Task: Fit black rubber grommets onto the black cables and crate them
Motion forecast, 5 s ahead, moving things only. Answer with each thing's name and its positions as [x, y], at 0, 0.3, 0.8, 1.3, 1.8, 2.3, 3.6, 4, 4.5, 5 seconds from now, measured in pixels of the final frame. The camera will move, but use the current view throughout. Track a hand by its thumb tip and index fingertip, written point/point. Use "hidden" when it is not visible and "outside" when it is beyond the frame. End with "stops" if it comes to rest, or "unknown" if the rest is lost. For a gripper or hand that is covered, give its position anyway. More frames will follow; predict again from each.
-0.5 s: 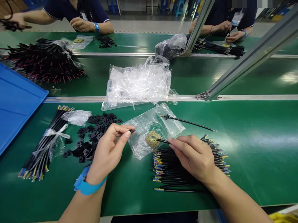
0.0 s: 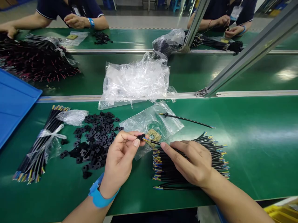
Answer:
black cable: [179, 147] [178, 148] [182, 154] [180, 160] [189, 123] [191, 123] stops
black rubber grommet: [141, 137] [150, 140] [159, 153] [160, 159] [166, 117] stops
black cable: hidden hidden hidden hidden hidden [186, 146] [182, 142] [182, 146] [180, 153] [177, 156]
black rubber grommet: hidden hidden hidden hidden hidden [121, 126] [144, 139] [146, 144] [157, 153] [157, 156]
left hand: [138, 139]/[137, 142] [146, 145]/[146, 145] [152, 156]/[144, 146] [155, 161]/[155, 149] [109, 123]/[110, 121] [122, 128]/[121, 129] [150, 142]/[142, 138] [151, 148]/[145, 143] [157, 157]/[153, 153] [160, 158]/[159, 157]
right hand: [175, 151]/[162, 145] [175, 151]/[162, 145] [167, 154]/[164, 151] [162, 160]/[160, 161] [178, 131]/[174, 128] [173, 145]/[171, 146] [174, 142]/[166, 141] [174, 146]/[164, 144] [165, 153]/[162, 152] [160, 156]/[158, 156]

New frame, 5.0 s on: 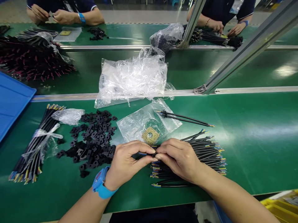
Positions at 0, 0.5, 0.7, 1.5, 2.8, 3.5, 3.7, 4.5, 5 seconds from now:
black cable: [173, 154] [190, 129] stops
black rubber grommet: [154, 154] [168, 126] [168, 124] stops
black cable: hidden hidden hidden [186, 138] [182, 143] [178, 155] [177, 157] [198, 115] [198, 115]
black rubber grommet: hidden hidden hidden [130, 132] [147, 142] [156, 154] [157, 157] [181, 101] [181, 101]
left hand: [157, 156]/[155, 155] [102, 121]/[104, 119] [111, 121]/[113, 114] [128, 135]/[132, 134] [148, 145]/[148, 139] [157, 157]/[159, 153] [158, 160]/[160, 154] [99, 118]/[101, 113] [112, 125]/[111, 122]
right hand: [156, 155]/[154, 154] [180, 129]/[176, 125] [171, 142]/[169, 140] [169, 137]/[166, 138] [174, 140]/[162, 137] [160, 156]/[161, 158] [159, 160]/[164, 165] [180, 128]/[177, 122] [171, 147]/[171, 148]

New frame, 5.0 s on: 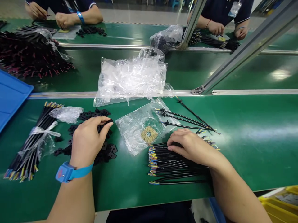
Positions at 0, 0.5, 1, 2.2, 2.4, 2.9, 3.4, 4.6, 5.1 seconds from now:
black cable: hidden hidden hidden [186, 134] [180, 137] [178, 140] [179, 150] [187, 150] [196, 124]
black rubber grommet: [110, 121] [112, 119] [117, 120] [129, 126] [139, 133] [142, 138] [147, 145] [161, 147] [172, 115]
left hand: [111, 123]/[110, 121] [117, 122]/[111, 113] [117, 122]/[115, 115] [132, 129]/[129, 121] [140, 135]/[139, 128] [143, 141]/[143, 135] [153, 150]/[150, 141] [67, 111]/[86, 112] [94, 115]/[95, 112]
right hand: [168, 146]/[168, 147] [168, 150]/[166, 149] [166, 148]/[165, 147] [166, 135]/[163, 134] [168, 137]/[159, 133] [167, 139]/[158, 135] [165, 150]/[155, 145] [166, 148]/[162, 146] [181, 122]/[179, 114]

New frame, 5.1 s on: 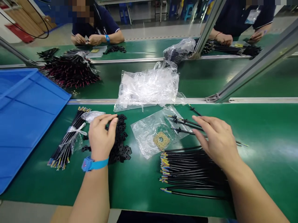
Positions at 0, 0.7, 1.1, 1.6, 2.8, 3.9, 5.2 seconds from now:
black cable: [212, 133] [209, 125] stops
black rubber grommet: [185, 121] [188, 112] stops
black cable: hidden [199, 147] [197, 145] [196, 143] [186, 154] [188, 149] [186, 160]
black rubber grommet: hidden hidden hidden [121, 123] [149, 141] [156, 149] [166, 159]
left hand: [116, 118]/[117, 116] [123, 126]/[122, 125] [125, 126]/[126, 126] [120, 123]/[120, 122] [150, 141]/[147, 133] [156, 146]/[161, 145] [166, 163]/[165, 142]
right hand: [195, 129]/[193, 121] [180, 144]/[177, 145] [179, 143]/[176, 143] [180, 141]/[176, 139] [180, 151]/[174, 147] [182, 164]/[174, 156] [173, 160]/[170, 158]

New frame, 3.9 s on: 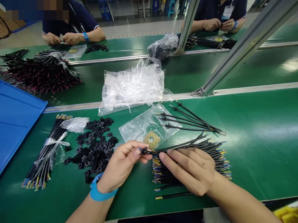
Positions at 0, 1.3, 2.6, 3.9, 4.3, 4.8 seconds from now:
black cable: [177, 147] [176, 157] [192, 124] stops
black rubber grommet: [144, 151] [156, 160] [170, 120] stops
black cable: hidden hidden [186, 149] [177, 144] [176, 149] [176, 150]
black rubber grommet: hidden hidden [119, 156] [136, 142] [138, 149] [143, 150]
left hand: [141, 149]/[148, 147] [154, 166]/[151, 144] [119, 157]/[121, 157] [133, 142]/[133, 138] [138, 147]/[138, 144] [142, 145]/[145, 143]
right hand: [169, 165]/[161, 158] [160, 161]/[158, 160] [173, 148]/[174, 152] [166, 143]/[159, 140] [163, 149]/[157, 147] [170, 150]/[159, 147]

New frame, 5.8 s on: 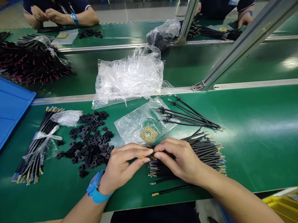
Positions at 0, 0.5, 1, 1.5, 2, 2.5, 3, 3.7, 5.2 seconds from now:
black cable: [173, 154] [171, 156] [191, 124] [192, 121] stops
black rubber grommet: [152, 154] [151, 157] [169, 116] stops
black cable: hidden hidden hidden [183, 144] [185, 137] [186, 136] [175, 146] [172, 156] [193, 123]
black rubber grommet: hidden hidden [107, 149] [121, 134] [128, 137] [126, 130] [137, 140] [150, 157] [169, 118]
left hand: [149, 157]/[155, 150] [148, 167]/[150, 141] [110, 149]/[111, 144] [121, 136]/[119, 139] [121, 140]/[129, 134] [128, 134]/[127, 128] [135, 142]/[139, 135] [151, 162]/[149, 153] [109, 130]/[112, 126]
right hand: [156, 153]/[153, 156] [154, 158]/[153, 156] [172, 129]/[170, 127] [166, 148]/[165, 149] [166, 138]/[161, 138] [165, 134]/[161, 133] [163, 146]/[152, 143] [156, 160]/[151, 157] [166, 147]/[164, 145]

